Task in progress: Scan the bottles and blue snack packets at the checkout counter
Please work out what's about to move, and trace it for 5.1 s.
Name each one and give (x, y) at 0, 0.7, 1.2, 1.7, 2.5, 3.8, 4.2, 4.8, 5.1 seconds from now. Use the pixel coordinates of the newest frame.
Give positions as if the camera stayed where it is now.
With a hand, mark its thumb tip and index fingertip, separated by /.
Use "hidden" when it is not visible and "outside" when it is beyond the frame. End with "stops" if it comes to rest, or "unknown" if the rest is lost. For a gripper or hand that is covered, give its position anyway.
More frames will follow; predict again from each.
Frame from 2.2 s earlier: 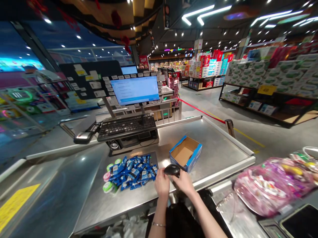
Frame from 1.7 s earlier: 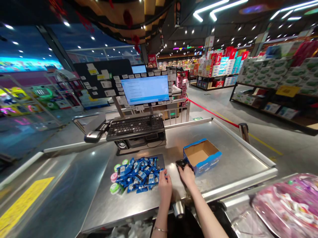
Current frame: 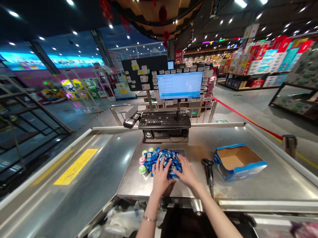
bunch of blue snack packets: (168, 161) (165, 163) (167, 160) (167, 159) (191, 144) (220, 148) (224, 158) (221, 161) (221, 161)
bunch of blue snack packets: hidden hidden hidden hidden (180, 169) (180, 169) (180, 169) (180, 171) (172, 174)
left hand: (172, 177)/(170, 161) (165, 175)/(166, 158) (165, 170)/(169, 159) (165, 168)/(169, 160) (189, 154)/(196, 146) (225, 160)/(224, 146) (226, 164)/(234, 157) (175, 176)/(174, 164) (167, 183)/(168, 166)
right hand: (175, 170)/(177, 155) (168, 175)/(166, 154) (170, 169)/(168, 156) (171, 167)/(167, 158) (197, 152)/(195, 144) (225, 155)/(221, 140) (235, 150)/(231, 144) (190, 175)/(186, 165) (170, 180)/(170, 166)

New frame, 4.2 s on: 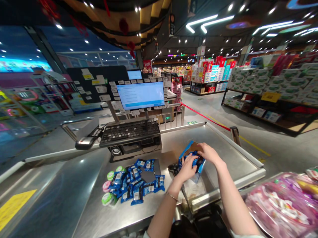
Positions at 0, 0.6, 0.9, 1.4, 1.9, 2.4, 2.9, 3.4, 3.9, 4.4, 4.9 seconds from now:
bunch of blue snack packets: (152, 186) (153, 189) (145, 195) (151, 188) (153, 187) (156, 184) (191, 149) (196, 158) (193, 163) stops
small bunch of blue snack packets: (149, 165) (149, 165) (149, 165) (149, 165) (149, 165) (149, 165) (149, 165) (149, 165) (146, 168) (147, 168) (160, 160)
small bunch of blue snack packets: hidden hidden hidden (135, 170) (135, 170) (135, 170) (135, 170) (135, 170) (134, 174) (134, 173) (143, 172)
left hand: (194, 167)/(199, 158) (149, 196)/(146, 182) (141, 208)/(141, 187) (148, 197)/(144, 184) (148, 195)/(150, 186) (154, 191)/(153, 185) (194, 158)/(192, 153) (192, 155)/(194, 153) (137, 180)/(133, 172) (141, 176)/(135, 166) (143, 179)/(146, 172)
right hand: (199, 152)/(196, 147) (164, 190)/(159, 180) (145, 204)/(143, 186) (153, 194)/(155, 181) (160, 192)/(154, 182) (162, 185)/(159, 174) (194, 149)/(192, 141) (202, 149)/(199, 146) (146, 164)/(146, 161) (147, 173)/(143, 168) (159, 162)/(158, 157)

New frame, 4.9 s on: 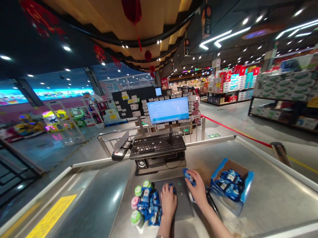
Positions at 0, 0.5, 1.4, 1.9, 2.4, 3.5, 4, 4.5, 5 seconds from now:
small bunch of blue snack packets: (189, 177) (230, 163) hidden hidden hidden hidden hidden hidden hidden
small bunch of blue snack packets: (170, 188) (207, 175) (241, 170) (246, 167) (237, 175) hidden hidden hidden hidden
bunch of blue snack packets: (150, 205) (150, 205) (150, 205) (150, 205) (150, 205) (153, 199) (162, 201) (163, 198) (192, 180)
left hand: (171, 196)/(174, 189) (208, 181)/(211, 173) (243, 173)/(246, 167) (242, 169)/(247, 161) (241, 170)/(243, 170) (151, 207)/(149, 195) (160, 204)/(154, 195) (161, 203)/(154, 197) (192, 182)/(185, 172)
right hand: (189, 179)/(188, 172) (228, 161)/(235, 159) (251, 175)/(255, 170) (252, 175)/(255, 172) (252, 176)/(255, 172) (156, 222)/(153, 200) (164, 214)/(163, 199) (166, 211)/(163, 198) (195, 187)/(195, 176)

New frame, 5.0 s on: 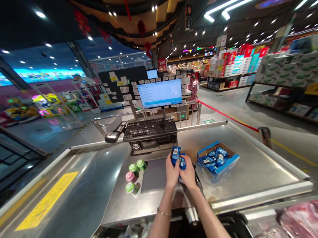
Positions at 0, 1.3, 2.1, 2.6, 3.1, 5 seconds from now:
blue cardboard display box: (217, 161) (216, 158) (211, 161) (211, 161) (210, 162) (213, 161)
small green-lidded bottle: (131, 188) (131, 188) (131, 188) (132, 187) hidden (134, 179)
bunch of blue snack packets: (178, 159) (212, 156) (212, 156) (212, 156) hidden hidden
blue snack packet: hidden (178, 169) (173, 175) (193, 153) (209, 151) hidden
left hand: (177, 160)/(172, 152) (202, 148)/(198, 144) (144, 185)/(139, 182) (136, 185)/(125, 183) unknown
right hand: (179, 164)/(181, 155) (223, 147)/(224, 142) (177, 180)/(169, 169) (190, 158)/(188, 149) (213, 155)/(210, 150) (135, 174)/(131, 167)

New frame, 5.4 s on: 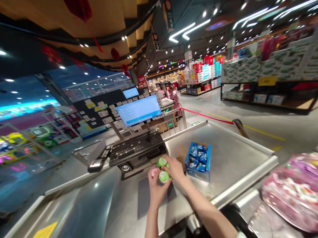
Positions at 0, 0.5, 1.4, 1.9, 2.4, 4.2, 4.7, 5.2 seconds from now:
black handheld barcode scanner: (183, 178) (183, 178) (183, 178) (184, 179) (188, 169) (188, 173) (183, 179) (183, 180)
small pink bottle: (155, 173) (191, 151) (193, 160) (193, 160) (193, 160) (162, 174) stops
small green-lidded bottle: (164, 177) (199, 155) (203, 167) stops
small green-lidded bottle: (163, 162) (198, 144) stops
left hand: (169, 179)/(163, 172) (205, 161)/(199, 151) (191, 169)/(184, 160) (182, 194)/(179, 186) (176, 185)/(173, 180) (164, 180)/(158, 175) (165, 181)/(161, 176) (165, 180)/(161, 175)
right hand: (164, 169)/(163, 158) (198, 144)/(200, 140) (207, 148)/(208, 141) (186, 183)/(187, 178) (191, 175)/(191, 175) (188, 182)/(189, 179) (184, 187)/(185, 185) (185, 186)/(185, 184)

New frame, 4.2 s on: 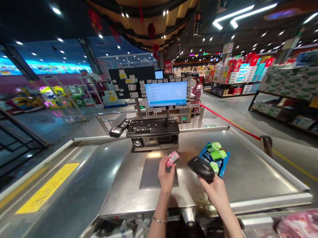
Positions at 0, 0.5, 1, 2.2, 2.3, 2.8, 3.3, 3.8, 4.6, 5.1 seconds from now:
black handheld barcode scanner: (201, 168) (193, 171) (194, 171) (176, 171) (175, 170) (195, 165) (248, 162) (248, 164) (204, 170) (200, 171)
small pink bottle: (172, 159) (173, 161) (173, 159) (137, 173) (136, 171) stops
small green-lidded bottle: (214, 168) (214, 168) (214, 168) (214, 168) (214, 168) (214, 168) (213, 162) (209, 163) (183, 166) (183, 166)
left hand: (173, 165)/(169, 158) (173, 166)/(171, 160) (173, 165)/(172, 159) (138, 175)/(133, 169) (138, 173)/(133, 167) (172, 168)/(171, 160) (216, 168)/(217, 158) (214, 168)/(209, 157) (178, 172)/(181, 168) (178, 172)/(184, 168)
right hand: (201, 176)/(201, 173) (194, 178)/(194, 177) (195, 178)/(194, 177) (178, 177)/(180, 180) (177, 178)/(179, 180) (193, 172)/(194, 174) (232, 168)/(231, 173) (232, 170)/(231, 174) (203, 178)/(204, 176) (203, 179)/(204, 177)

